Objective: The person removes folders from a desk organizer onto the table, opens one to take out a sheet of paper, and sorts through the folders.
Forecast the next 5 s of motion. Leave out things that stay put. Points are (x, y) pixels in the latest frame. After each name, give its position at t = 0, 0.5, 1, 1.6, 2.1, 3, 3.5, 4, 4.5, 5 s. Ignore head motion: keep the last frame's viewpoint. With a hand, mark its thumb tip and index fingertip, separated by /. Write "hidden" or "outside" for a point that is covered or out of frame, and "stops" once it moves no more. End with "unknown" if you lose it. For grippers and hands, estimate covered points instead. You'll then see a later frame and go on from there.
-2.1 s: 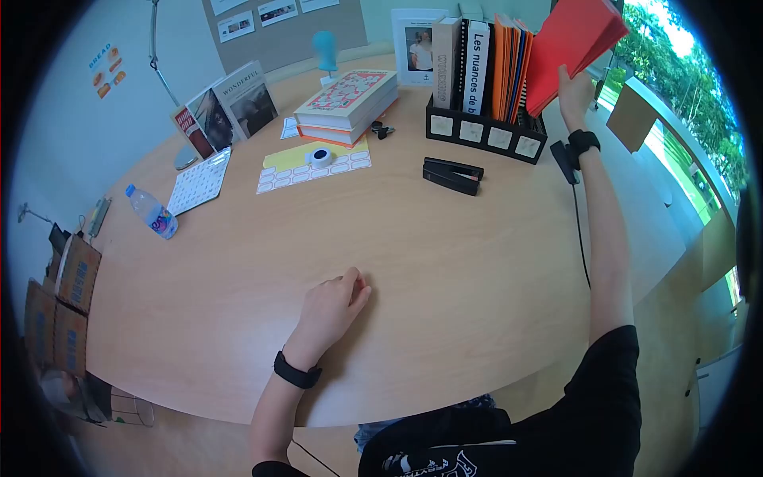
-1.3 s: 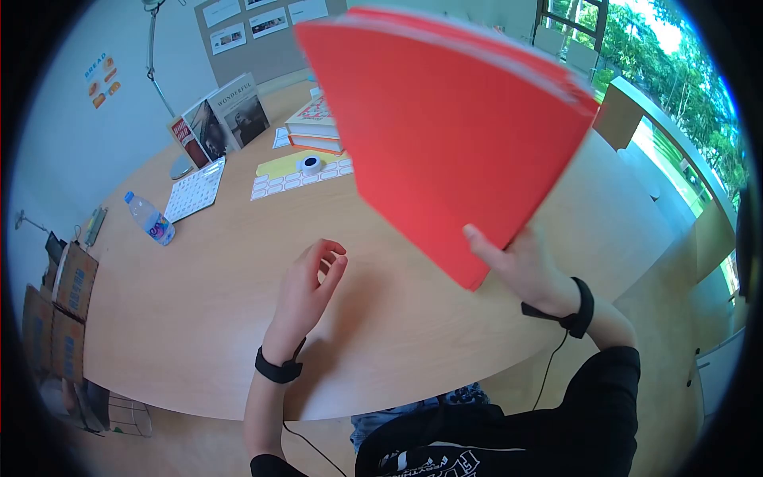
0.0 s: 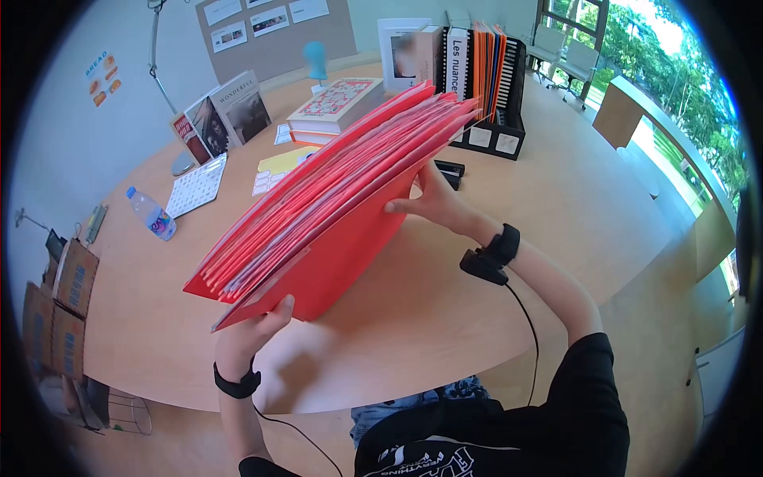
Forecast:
stack of red folders: (334, 209) (302, 184) (299, 186) (335, 256) (339, 250) stops
stack of orange folders: (489, 69) (489, 69) (489, 69) (489, 69) (489, 69) (487, 67) (491, 66) (493, 65) (532, 39) (496, 111)
left hand: (282, 296)/(276, 282) (268, 238)/(248, 220) (268, 231)/(260, 217) (294, 267)/(282, 255) (299, 258)/(287, 259) (283, 254)/(267, 254) (284, 253)/(267, 257) (282, 251)/(268, 256) (278, 247)/(266, 255) (288, 228)/(277, 223)
right hand: (386, 204)/(393, 156) (365, 199)/(369, 175) (356, 204)/(371, 174) (375, 253)/(385, 239) (384, 244)/(403, 249) (473, 93)/(505, 84) (483, 100)/(495, 102) (486, 97)/(496, 104) (514, 63)/(522, 74) (488, 198)/(497, 182)

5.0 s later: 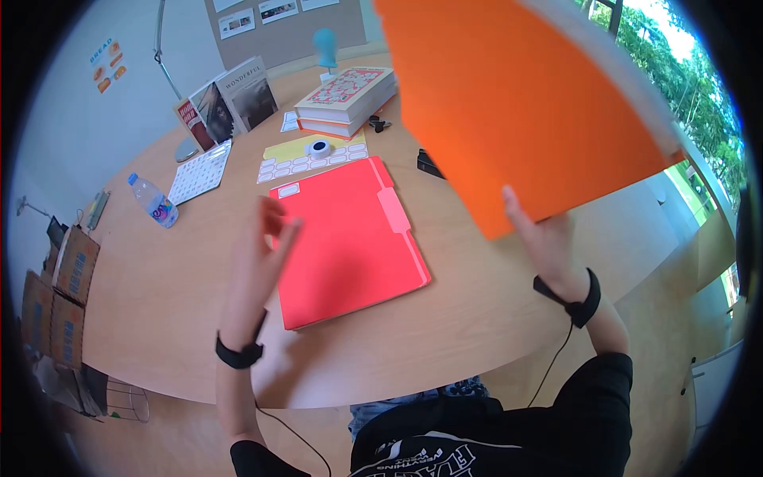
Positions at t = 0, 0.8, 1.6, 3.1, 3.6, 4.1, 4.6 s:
stack of orange folders: (519, 107) (389, 175) (473, 176) (419, 216) (350, 233) (342, 244) (337, 247)
left hand: (294, 220)/(282, 214) (416, 234)/(414, 239) (468, 260)/(456, 196) (379, 306)/(379, 268) (283, 225)/(270, 212) (291, 245)/(275, 240) (289, 253)/(276, 259)
right hand: (503, 197)/(513, 181) (431, 271)/(445, 254) (501, 120)/(480, 121) (496, 250)/(511, 193) (394, 213)/(394, 194) (390, 224)/(409, 224) (376, 226)/(388, 224)

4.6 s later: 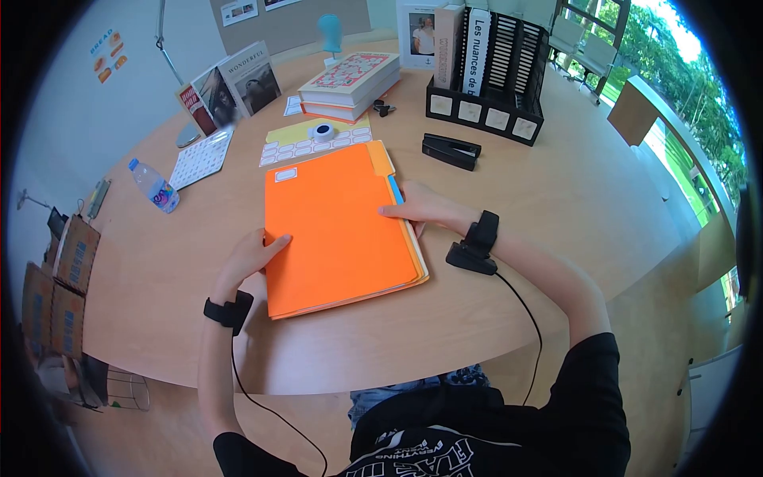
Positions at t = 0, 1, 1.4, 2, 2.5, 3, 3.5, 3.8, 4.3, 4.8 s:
stack of orange folders: (340, 229) (252, 248) (249, 247) (249, 247) (249, 247) (247, 250) (234, 253) (232, 264) stops
black stapler: (451, 151) (451, 151) (439, 140) (437, 133) stops
orange folder: hidden hidden hidden hidden hidden hidden hidden (233, 245) (334, 198) (388, 204)
left hand: (291, 235)/(278, 242) (216, 260)/(208, 267) (217, 261)/(207, 266) (275, 300)/(246, 252) (268, 324)/(257, 278) (269, 326)/(254, 278) (255, 332)/(241, 286) (252, 321)/(245, 283) (316, 248)/(333, 207) (403, 279)/(399, 232)
right hand: (380, 209)/(392, 208) (364, 198)/(373, 186) (445, 159)/(456, 143) (403, 157)/(408, 135) (383, 194)/(383, 189) (292, 233)/(290, 230) (276, 242)/(273, 240) (300, 222)/(302, 222) (391, 163)/(363, 182) (444, 180)/(427, 182)

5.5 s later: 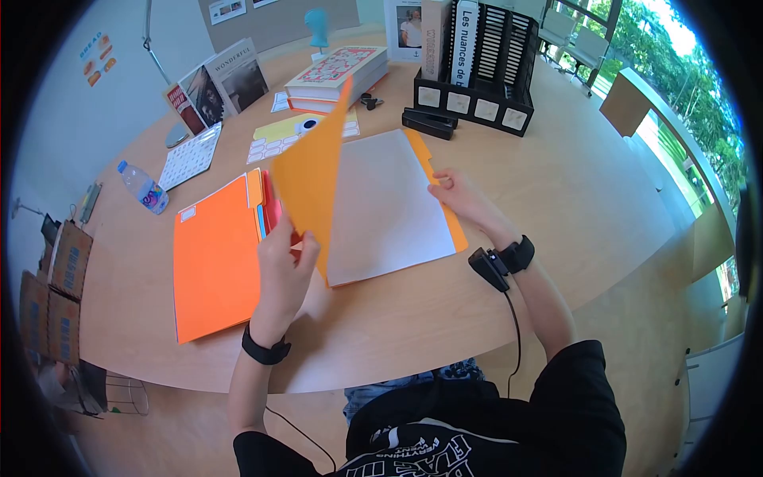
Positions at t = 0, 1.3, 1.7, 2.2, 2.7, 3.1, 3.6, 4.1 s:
orange folder: (334, 203) (353, 205) (356, 213) stops
white sheet of paper: (389, 207) (491, 182) (511, 197) (501, 204) (494, 204) (487, 207) stops
left hand: (312, 233)/(309, 213) (339, 255)/(335, 229) (356, 275)/(353, 252) unknown
right hand: (430, 188)/(440, 174) (549, 176)/(545, 169) (555, 191)/(557, 182) (566, 176)/(567, 171) (495, 248)/(483, 222) (501, 257)/(485, 239) (499, 244)/(487, 229) (459, 247)/(448, 243)

